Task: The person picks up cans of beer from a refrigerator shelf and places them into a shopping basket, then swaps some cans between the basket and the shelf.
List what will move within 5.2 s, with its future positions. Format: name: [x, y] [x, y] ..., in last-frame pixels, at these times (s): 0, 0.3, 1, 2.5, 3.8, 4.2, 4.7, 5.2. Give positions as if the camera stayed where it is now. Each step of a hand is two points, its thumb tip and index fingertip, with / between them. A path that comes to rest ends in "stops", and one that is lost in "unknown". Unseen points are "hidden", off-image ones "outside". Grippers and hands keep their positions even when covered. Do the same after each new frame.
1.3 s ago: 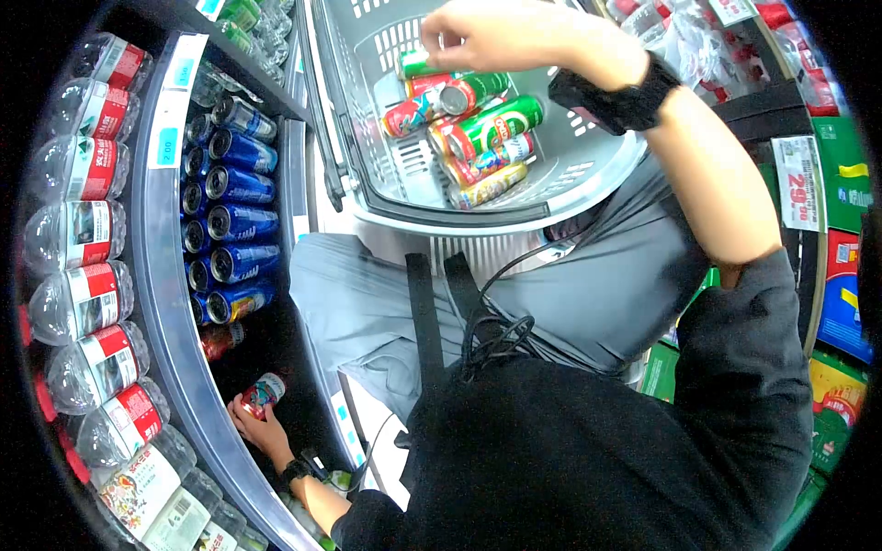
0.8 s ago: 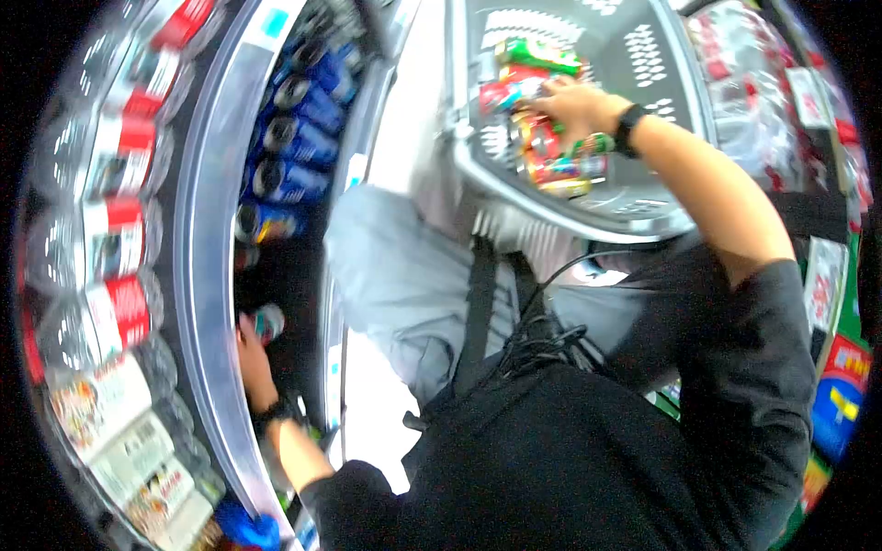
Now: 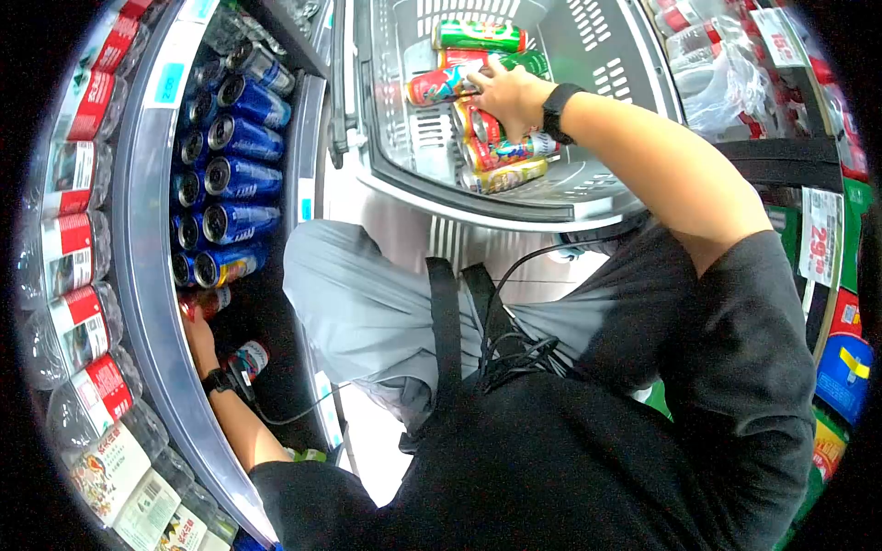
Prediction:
red drink can: [205, 303] [207, 307] [212, 317] [213, 316] [227, 354] [222, 362] [211, 376] [211, 376]
green beer can with red rim: [518, 65] [518, 65] hidden [553, 81] [290, 349] [261, 449] [274, 384] [228, 323]
left hand: [191, 302]/[173, 293] [194, 312]/[179, 301] [203, 320]/[188, 305] [206, 318]/[189, 304] [220, 342]/[203, 330] [370, 390]/[311, 370] [312, 347]/[254, 347] [237, 305]/[214, 315]
right hand: [523, 132]/[488, 100] [517, 136]/[498, 99] [523, 133]/[491, 84] [544, 81]/[541, 45] [631, 394]/outside [401, 407]/[320, 337] [410, 345]/[357, 306] [471, 257]/[441, 225]

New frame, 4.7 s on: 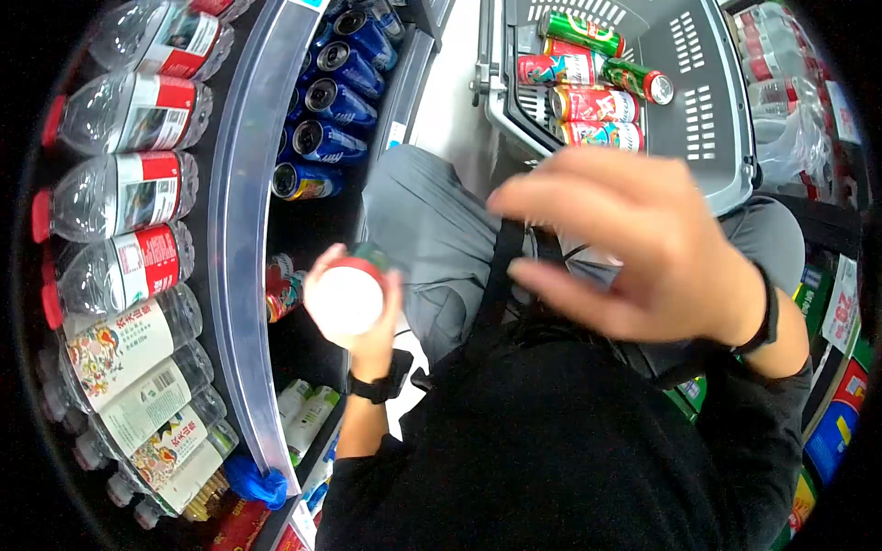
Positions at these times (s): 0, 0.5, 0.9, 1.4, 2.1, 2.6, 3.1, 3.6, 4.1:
green beer can with red rim: [353, 289] [292, 237] [274, 225] [280, 226] hidden hidden [282, 224] stops
green beer can with red rim: [637, 80] [637, 80] [637, 80] [631, 73] [628, 69] [633, 227] [328, 270] [315, 250] [337, 282]
left hand: [394, 268]/[334, 253] [304, 222]/[275, 228] [282, 214]/[265, 219] [288, 224]/[270, 237] [366, 301]/[361, 289] [476, 384]/[467, 261] [327, 280]/[289, 270] [305, 249]/[280, 245] [321, 308]/[350, 285]
right hand: [547, 254]/[526, 202] [602, 200]/[596, 164] [601, 176]/[606, 153] [617, 61]/[616, 45] [638, 72]/[662, 63] [753, 351]/[765, 141] [564, 266]/[540, 221] [568, 257]/[552, 237] [545, 258]/[562, 244]

